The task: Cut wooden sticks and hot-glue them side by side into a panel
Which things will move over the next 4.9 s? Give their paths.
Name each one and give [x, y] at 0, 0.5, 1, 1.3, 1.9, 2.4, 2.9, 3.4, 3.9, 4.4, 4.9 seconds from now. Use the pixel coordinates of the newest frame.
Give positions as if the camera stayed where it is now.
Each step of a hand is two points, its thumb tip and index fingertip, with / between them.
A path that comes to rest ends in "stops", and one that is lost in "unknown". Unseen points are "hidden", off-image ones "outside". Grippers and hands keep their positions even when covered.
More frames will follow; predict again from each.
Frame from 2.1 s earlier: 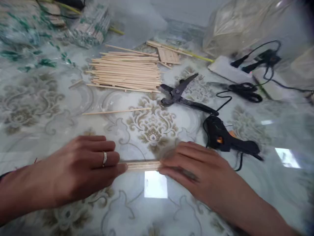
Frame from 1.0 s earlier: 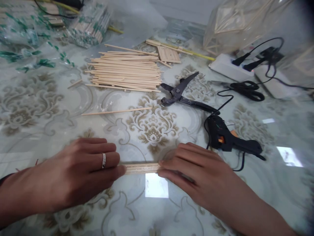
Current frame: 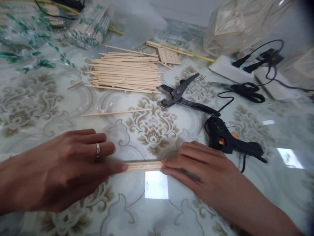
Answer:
glued wooden stick panel: [141, 167] [143, 161] [144, 158] [144, 158] [143, 158] [144, 158] [143, 159] [142, 158] [145, 160] stops
left hand: [101, 167]/[127, 166] [98, 156]/[132, 158] [98, 160]/[131, 152] [101, 159]/[130, 156] [104, 161]/[127, 162] [104, 162]/[127, 161] [106, 161]/[129, 162] [113, 169]/[126, 169] [113, 168]/[134, 164] [119, 166]/[136, 166] [125, 163]/[136, 167]
right hand: [167, 166]/[166, 171] [168, 159]/[169, 166] [169, 157]/[165, 159] [168, 158]/[166, 159] [172, 157]/[164, 157] [180, 171]/[163, 154] [179, 172]/[164, 156] [174, 169]/[158, 153] [175, 167]/[160, 155] [181, 173]/[162, 159] [192, 177]/[163, 162]

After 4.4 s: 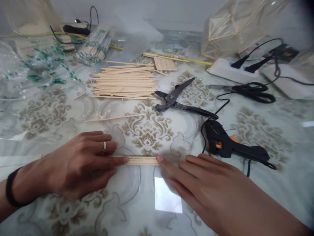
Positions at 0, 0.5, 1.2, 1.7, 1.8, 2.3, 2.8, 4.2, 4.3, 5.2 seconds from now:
glued wooden stick panel: [140, 161] [140, 160] [140, 161] [140, 160] [140, 161] [140, 161] [140, 161] [158, 162] stops
left hand: [113, 165]/[129, 166] [118, 162]/[128, 167] [110, 163]/[127, 162] [114, 159]/[129, 163] [116, 159]/[129, 163] [121, 153]/[129, 162] [119, 161]/[130, 162] [142, 173]/[161, 162] [143, 173]/[160, 163] [147, 175]/[156, 164]
right hand: [171, 174]/[156, 162] [185, 180]/[157, 164] [184, 181]/[158, 165] [185, 182]/[160, 165] [182, 182]/[160, 165] [185, 176]/[160, 163] [182, 177]/[160, 164] [180, 179]/[156, 154] [175, 174]/[155, 158] [176, 164]/[174, 181]

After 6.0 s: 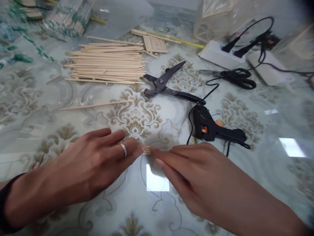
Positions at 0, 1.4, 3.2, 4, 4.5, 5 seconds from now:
glued wooden stick panel: [146, 151] [139, 150] [134, 151] [125, 148] [123, 152] [138, 133]
left hand: [126, 159]/[143, 149] [128, 147]/[148, 131] [120, 151]/[132, 150] [108, 148]/[119, 142] [108, 147]/[99, 158] [78, 119]/[69, 145]
right hand: [162, 159]/[155, 166] [156, 160]/[150, 160] [149, 160]/[144, 161] [145, 157]/[137, 155] [140, 159]/[137, 156] [168, 136]/[162, 157]

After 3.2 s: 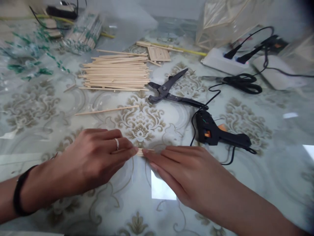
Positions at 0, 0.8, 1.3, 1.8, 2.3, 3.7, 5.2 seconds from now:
glued wooden stick panel: [140, 152] [132, 150] [131, 153] [143, 135] [137, 131] [129, 134] [134, 131]
left hand: [127, 151]/[138, 152] [117, 149]/[126, 143] [116, 148]/[108, 157] [95, 123]/[85, 145] [94, 125]/[82, 145] [82, 118]/[84, 146] [85, 110]/[84, 134]
right hand: [154, 161]/[149, 162] [150, 158]/[143, 156] [145, 160]/[143, 158] [171, 139]/[166, 158] [176, 124]/[172, 134] [170, 130]/[173, 148] [180, 135]/[187, 152]

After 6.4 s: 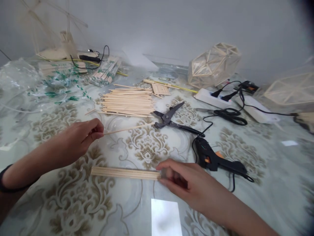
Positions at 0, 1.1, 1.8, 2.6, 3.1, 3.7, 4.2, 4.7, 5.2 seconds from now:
glued wooden stick panel: [128, 173] [127, 181] stops
thin wooden stick: [119, 130] [136, 184] [149, 161] [163, 123] [167, 125] [143, 135] [141, 140] [148, 147] [149, 151]
thin wooden stick: hidden hidden hidden [112, 120] [127, 115] [144, 148] [138, 151] [147, 161] [147, 168]
left hand: [102, 132]/[99, 136] [123, 206]/[127, 211] [101, 122]/[103, 118] [100, 122]/[99, 115] [108, 115]/[102, 118] [148, 148]/[145, 135] [146, 165]/[141, 169] [152, 180]/[142, 185] [153, 190]/[149, 188]
right hand: [158, 177]/[155, 174] [165, 165]/[155, 159] [165, 177]/[171, 188] [172, 143]/[171, 143] [171, 147]/[166, 135] [135, 164]/[133, 148] [132, 165]/[131, 153] [136, 173]/[139, 178] [138, 174]/[143, 183]

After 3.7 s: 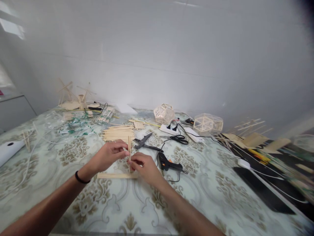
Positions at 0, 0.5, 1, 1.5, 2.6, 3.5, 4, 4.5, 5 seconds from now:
thin wooden stick: [130, 152] [128, 156] [132, 159] [133, 161] [133, 163] [133, 155] [135, 157] [137, 161] [137, 160]
thin wooden stick: [129, 152] [126, 155] [130, 158] [130, 161] [130, 163] [131, 156] [133, 157] stops
left hand: [129, 150]/[129, 148] [130, 159]/[128, 163] [132, 164]/[128, 169] [132, 168]/[131, 170] [128, 168]/[131, 172] [129, 164]/[130, 165] [131, 165]/[133, 167] [132, 167]/[133, 168] [133, 167]/[132, 169]
right hand: [125, 164]/[124, 158] [124, 166]/[123, 161] [126, 169]/[128, 175] [127, 170]/[130, 177] [127, 172]/[127, 176] [129, 169]/[129, 173] [130, 171]/[132, 173] [131, 173]/[132, 175] [131, 174]/[131, 176]

